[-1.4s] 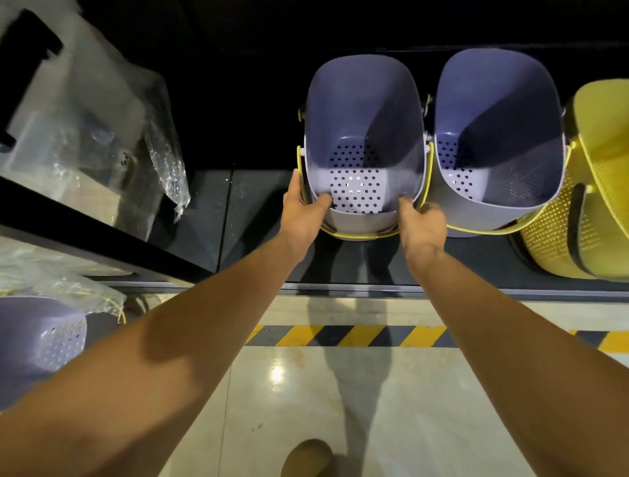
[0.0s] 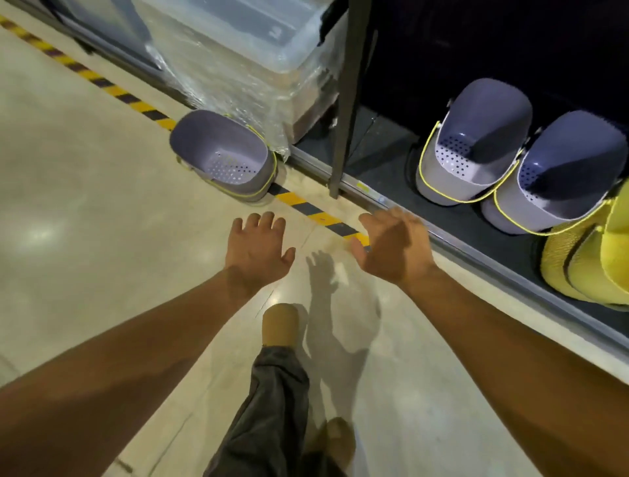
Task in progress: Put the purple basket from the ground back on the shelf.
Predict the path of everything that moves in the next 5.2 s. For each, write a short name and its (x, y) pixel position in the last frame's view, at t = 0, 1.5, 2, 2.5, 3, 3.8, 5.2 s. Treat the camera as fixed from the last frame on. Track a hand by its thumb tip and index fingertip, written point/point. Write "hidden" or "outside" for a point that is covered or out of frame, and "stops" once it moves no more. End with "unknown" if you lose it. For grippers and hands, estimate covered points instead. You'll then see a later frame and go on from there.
purple basket with yellow handle: (224, 155) (215, 158) (205, 168) (186, 161) (253, 231) (438, 136) (398, 109)
left hand: (292, 246)/(277, 219) (197, 166)/(179, 165) (188, 191)/(173, 177) (156, 172)/(144, 163) (214, 253)/(205, 219) (376, 149)/(370, 104) (370, 93)/(367, 79)
right hand: (353, 235)/(369, 232) (236, 156)/(242, 137) (233, 177)/(230, 158) (217, 172)/(221, 142) (284, 248)/(298, 219) (464, 206)/(481, 179) (418, 123)/(420, 129)

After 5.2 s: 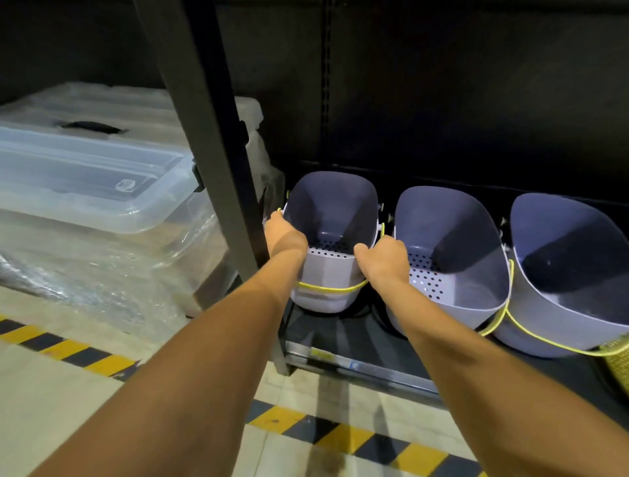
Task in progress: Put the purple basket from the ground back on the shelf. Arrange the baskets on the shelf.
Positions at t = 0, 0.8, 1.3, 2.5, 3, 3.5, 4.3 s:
purple basket with yellow handle: (331, 239) (327, 222) stops
left hand: (288, 229)/(281, 215) (355, 249)/(350, 219) outside/(619, 288) outside outside outside outside
right hand: (364, 249)/(370, 256) (409, 262)/(424, 260) outside outside outside outside outside

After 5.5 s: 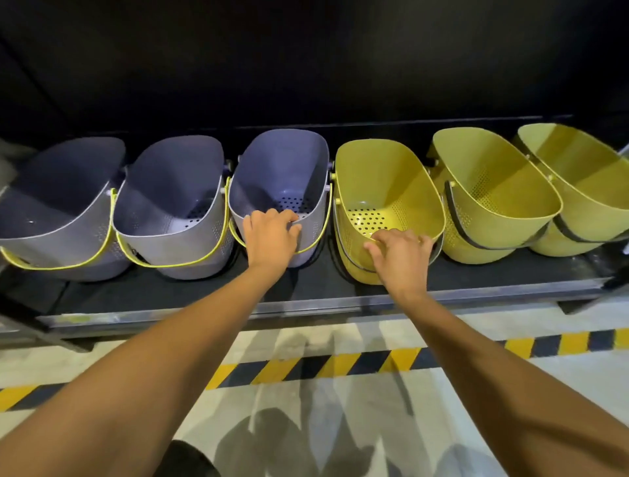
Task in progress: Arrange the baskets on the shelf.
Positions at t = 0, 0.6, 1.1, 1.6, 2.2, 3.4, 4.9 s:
purple basket with yellow handle: (64, 207) (64, 207) (64, 207) (64, 207) (64, 207) (76, 209) (83, 212)
purple basket with yellow handle: (175, 205) (175, 205) (175, 205) (175, 205) (175, 205) (181, 211) (191, 202)
purple basket with yellow handle: (280, 192) (281, 199) (290, 201) (293, 198) stops
yellow basket with gray handle: (386, 205) (393, 203) (398, 197) stops
left hand: (296, 220)/(292, 215) (293, 225)/(290, 227) (310, 233)/(305, 232) (318, 226)/(315, 225) (283, 238)/(264, 204) (25, 242)/(31, 248) (35, 243)/(42, 250)
right hand: (368, 240)/(372, 234) (384, 236)/(387, 234) (383, 226)/(384, 226) (385, 227)/(384, 224) (330, 224)/(339, 207) (127, 253)/(129, 255) (139, 238)/(145, 237)

